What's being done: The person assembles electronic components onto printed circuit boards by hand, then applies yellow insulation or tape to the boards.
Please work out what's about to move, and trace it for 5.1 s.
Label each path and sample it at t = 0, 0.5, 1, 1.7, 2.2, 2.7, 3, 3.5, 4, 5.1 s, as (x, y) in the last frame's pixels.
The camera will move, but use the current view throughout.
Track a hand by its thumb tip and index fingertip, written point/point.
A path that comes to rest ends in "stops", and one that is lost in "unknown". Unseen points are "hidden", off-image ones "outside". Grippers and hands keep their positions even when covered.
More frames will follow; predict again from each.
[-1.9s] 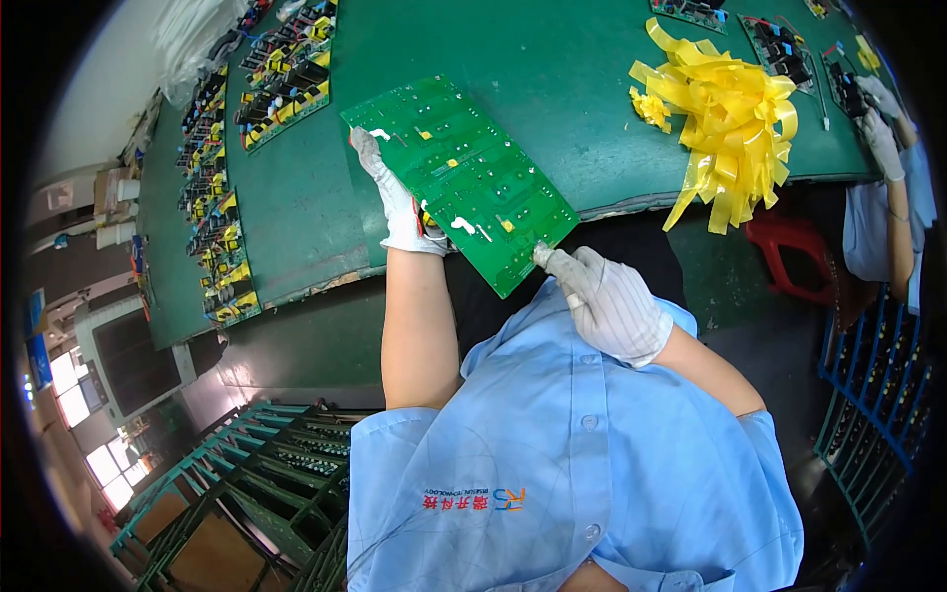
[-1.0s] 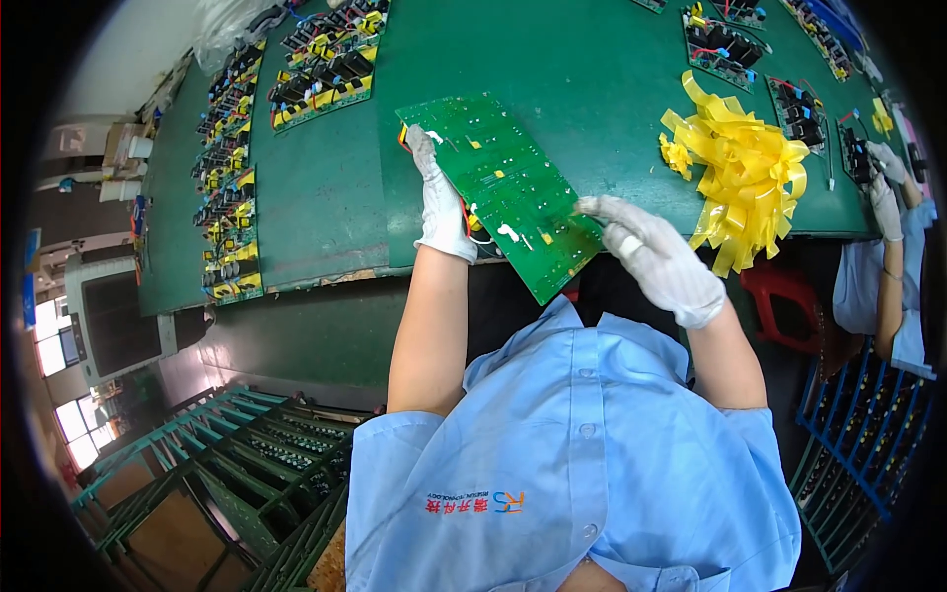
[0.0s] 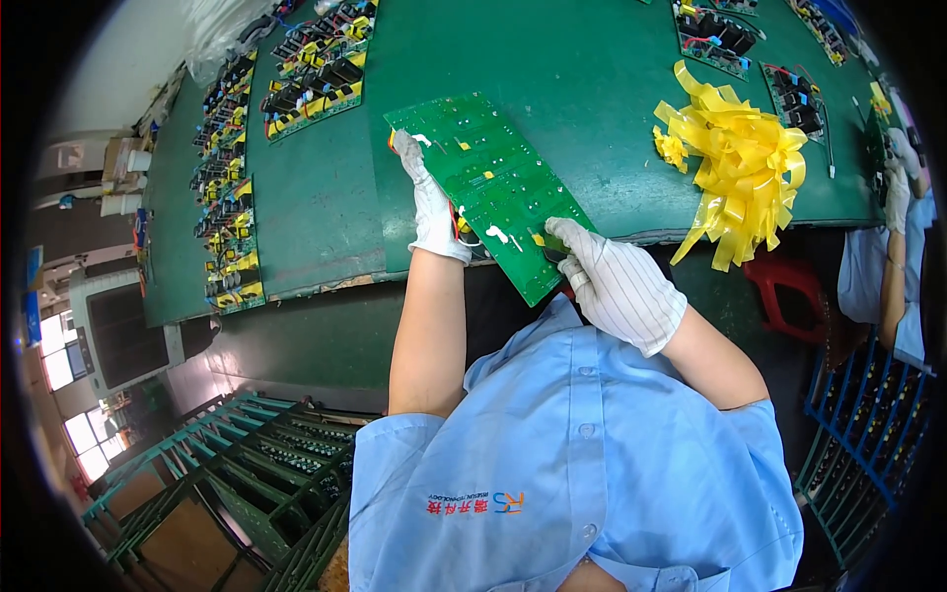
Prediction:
green circuit board with black capacitors: (527, 232) (525, 230) hidden hidden (528, 235) (524, 237) (527, 233) (522, 229) (472, 232) (534, 233)
green circuit board with black capacitors: (456, 145) (457, 144) hidden hidden (458, 141) (454, 138) (455, 137) (453, 144) (378, 132) (436, 200)
small dark hand tool: (552, 253) hidden hidden hidden hidden hidden hidden hidden hidden (572, 248)
right hand: (571, 265)/(555, 223) (572, 254)/(550, 231) (531, 179)/(505, 157) (522, 187)/(499, 167) (497, 158)/(476, 142) (494, 162)/(473, 139) (493, 147)/(475, 132) (685, 161)/(681, 127) (672, 179)/(680, 144) (587, 262)/(583, 245)

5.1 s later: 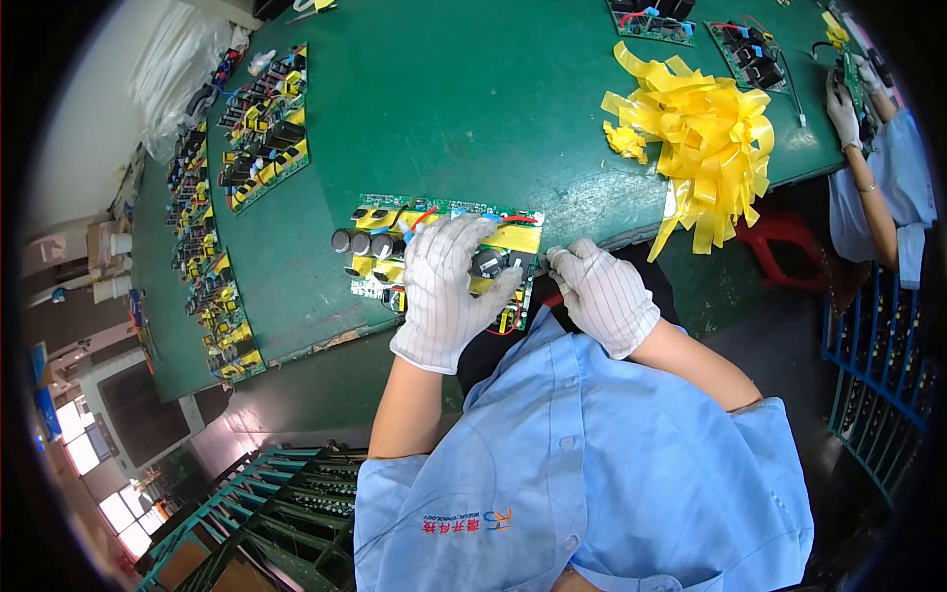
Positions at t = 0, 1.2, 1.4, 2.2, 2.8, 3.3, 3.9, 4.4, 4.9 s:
green circuit board with black capacitors: (500, 263) (486, 273) (494, 265) (473, 288) (473, 290) (471, 294) (454, 301) (472, 294) (471, 286)
green circuit board with black capacitors: (397, 252) (376, 263) (403, 242) (386, 278) (386, 286) (388, 290) (374, 294) (391, 284) (409, 268)
long yellow tape strip: (511, 237) (474, 236) (467, 227) (459, 235) (466, 231) (456, 229) (415, 240) (402, 247) (421, 255)
left hand: (505, 270)/(490, 223) (408, 221)/(406, 180) (385, 238)/(382, 212) (429, 239)/(421, 220) (443, 217)/(425, 221) (428, 237)/(446, 191) (430, 237)/(447, 185) (422, 241)/(434, 177) (399, 241)/(427, 176)
right hand: (563, 277)/(556, 260) (567, 255)/(527, 230) (573, 250)/(538, 229) (531, 248)/(497, 234) (543, 249)/(513, 244) (538, 250)/(515, 246) (484, 240)/(447, 241) (479, 242)/(449, 240) (504, 303)/(478, 287)

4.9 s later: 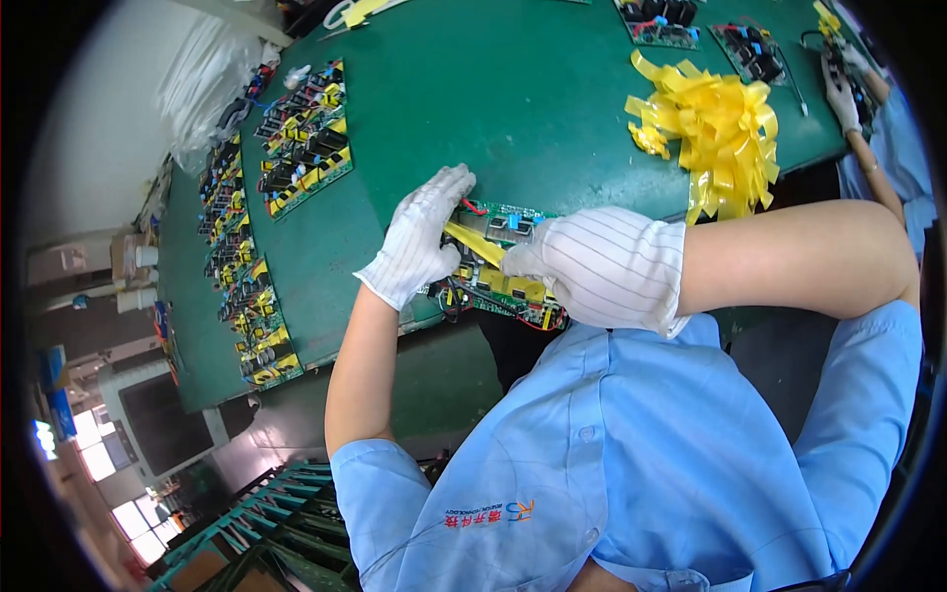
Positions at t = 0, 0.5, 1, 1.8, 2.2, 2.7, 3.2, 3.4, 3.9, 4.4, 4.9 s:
green circuit board with black capacitors: (521, 274) (518, 274) (535, 278) (575, 289) (575, 289) (575, 289) (539, 257) (515, 252) (376, 254) (483, 176) (544, 185)
green circuit board with black capacitors: (462, 259) (452, 252) (431, 292) (463, 262) (463, 262) (463, 262) (438, 259) (417, 266) (281, 268) (390, 205) (448, 210)
long yellow tape strip: (476, 243) (459, 228) (550, 137) (697, 14) (740, 119) hidden hidden hidden hidden hidden hidden
small dark hand tool: hidden hidden hidden hidden hidden (734, 293) (618, 175) (570, 160) hidden hidden hidden
left hand: (445, 241)/(470, 181) (425, 242)/(431, 170) (432, 227)/(385, 176) (486, 136)/(465, 83) (711, 115)/(720, 79) (496, 151)/(474, 107) (576, 319)/(573, 275) (564, 295)/(568, 251) (292, 305)/(275, 257) (345, 229)/(323, 212) (492, 173)/(475, 164)
right hand: (554, 285)/(529, 272) (555, 268)/(536, 257) (522, 268)/(503, 258) (798, 73)/(758, 15) (775, 201)/(762, 156) (720, 302)/(721, 247) (617, 191)/(612, 146) (567, 178)/(557, 138) (479, 159)/(465, 107) (507, 173)/(522, 158) (524, 158)/(510, 146)

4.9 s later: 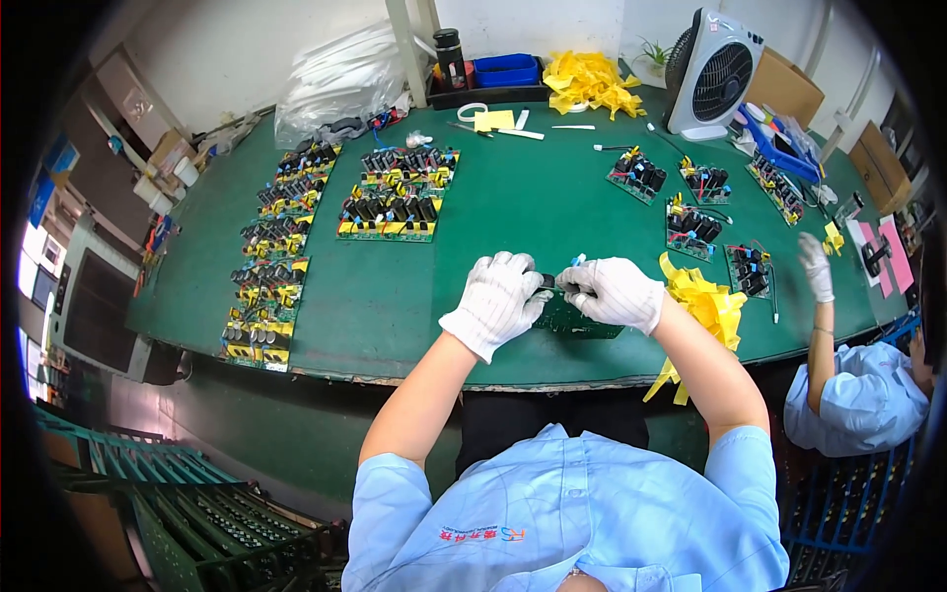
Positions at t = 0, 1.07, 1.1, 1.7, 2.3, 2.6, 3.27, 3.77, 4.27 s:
green circuit board with black capacitors: (586, 314) (596, 321) (597, 319) (595, 264) (561, 334) (561, 340) (569, 353) stops
green circuit board with black capacitors: (521, 303) (526, 321) (526, 319) (477, 209) (489, 253) stops
short yellow tape strip: hidden hidden hidden hidden (571, 321) (586, 337) (586, 358) stops
small dark hand tool: hidden hidden hidden hidden hidden (590, 360) (580, 386) stops
left hand: (545, 296)/(536, 285) (544, 280)/(519, 290) (545, 273)/(519, 285) (499, 193)/(475, 207) (505, 302)/(496, 292) (579, 337)/(573, 332) (584, 343)/(567, 348) stops
right hand: (572, 295)/(564, 284) (563, 282)/(556, 281) (563, 275)/(556, 274) (564, 265)/(548, 260) (559, 391)/(575, 361) (598, 372)/(599, 362) (593, 393)/(597, 386) stops

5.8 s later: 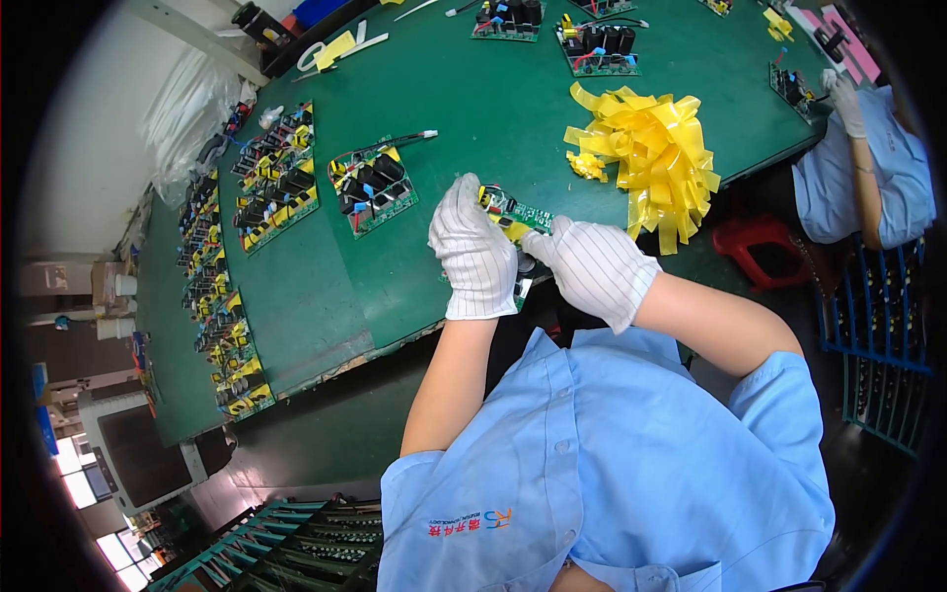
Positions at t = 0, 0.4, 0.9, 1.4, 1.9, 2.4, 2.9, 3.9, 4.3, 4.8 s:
green circuit board with black capacitors: (511, 237) (501, 249) (496, 245) (504, 243) (497, 250) (494, 248) (624, 41) (698, 80) stops
green circuit board with black capacitors: (371, 186) (371, 186) (371, 186) (371, 186) (371, 186) (373, 180) (374, 183) (448, 252) (459, 272) (466, 271)
short yellow tape strip: (515, 231) (500, 226) (490, 227) (628, 82) hidden hidden hidden hidden hidden hidden
short yellow tape strip: (388, 154) (388, 154) (388, 154) (388, 154) (388, 154) (388, 154) hidden hidden (479, 245) (483, 238)
small dark hand tool: hidden hidden hidden hidden hidden hidden hidden (560, 228) (504, 243) (503, 259)
left hand: (479, 212)/(469, 179) (450, 233)/(436, 201) (473, 239)/(460, 213) (474, 243)/(466, 211) (407, 248)/(395, 223) (380, 197)/(355, 168) (375, 188)/(360, 171) (453, 191)/(439, 160) (457, 244)/(485, 225) (453, 248)/(473, 251)
right hand: (553, 254)/(535, 237) (559, 254)/(529, 219) (530, 252)/(510, 237) (690, 155)/(658, 113) (686, 217)/(684, 177) (508, 278)/(521, 256) (657, 60)/(663, 55) (571, 231)/(563, 217) (525, 249)/(516, 241) (525, 266)/(516, 256)

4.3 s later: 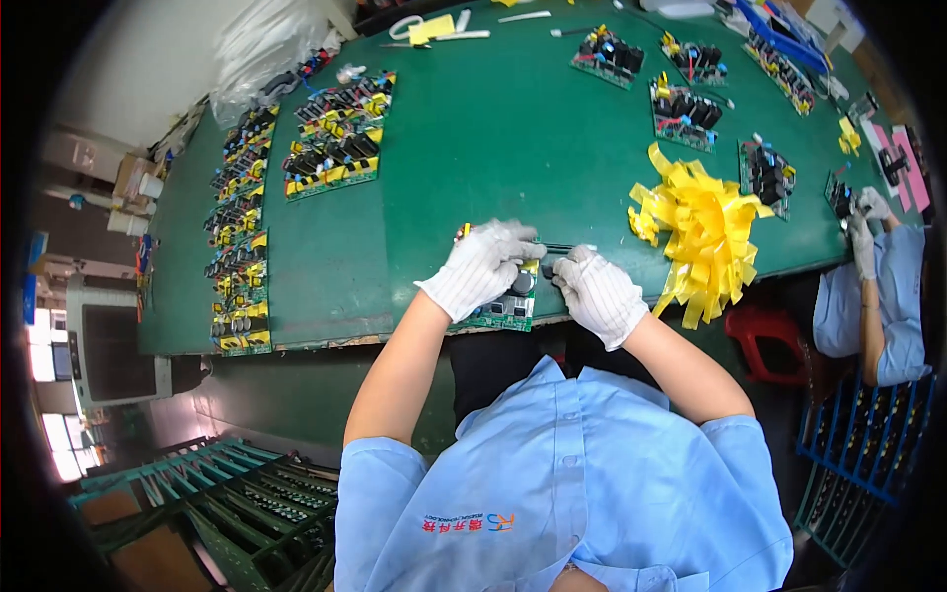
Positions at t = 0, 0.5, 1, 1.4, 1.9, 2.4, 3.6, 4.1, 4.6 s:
green circuit board with black capacitors: (499, 284) (506, 284) (507, 284) (508, 282) (506, 283) (501, 285) (493, 277) (496, 277) (678, 115)
short yellow tape strip: (530, 268) (535, 264) (533, 263) (529, 259) (518, 258) (507, 257) hidden hidden hidden
left hand: (506, 258)/(537, 249) (501, 260)/(518, 269) (503, 261)/(516, 266) (502, 253)/(521, 216) (497, 250)/(519, 210) (496, 220)/(501, 198) (419, 261)/(419, 240) (424, 265)/(428, 251) (433, 262)/(435, 252)
right hand: (566, 283)/(561, 273) (562, 299)/(556, 288) (559, 299)/(554, 287) (559, 296)/(548, 276) (550, 280)/(533, 261) (537, 272)/(529, 263) (662, 300)/(672, 263) (514, 294)/(526, 272) (708, 146)/(718, 125)

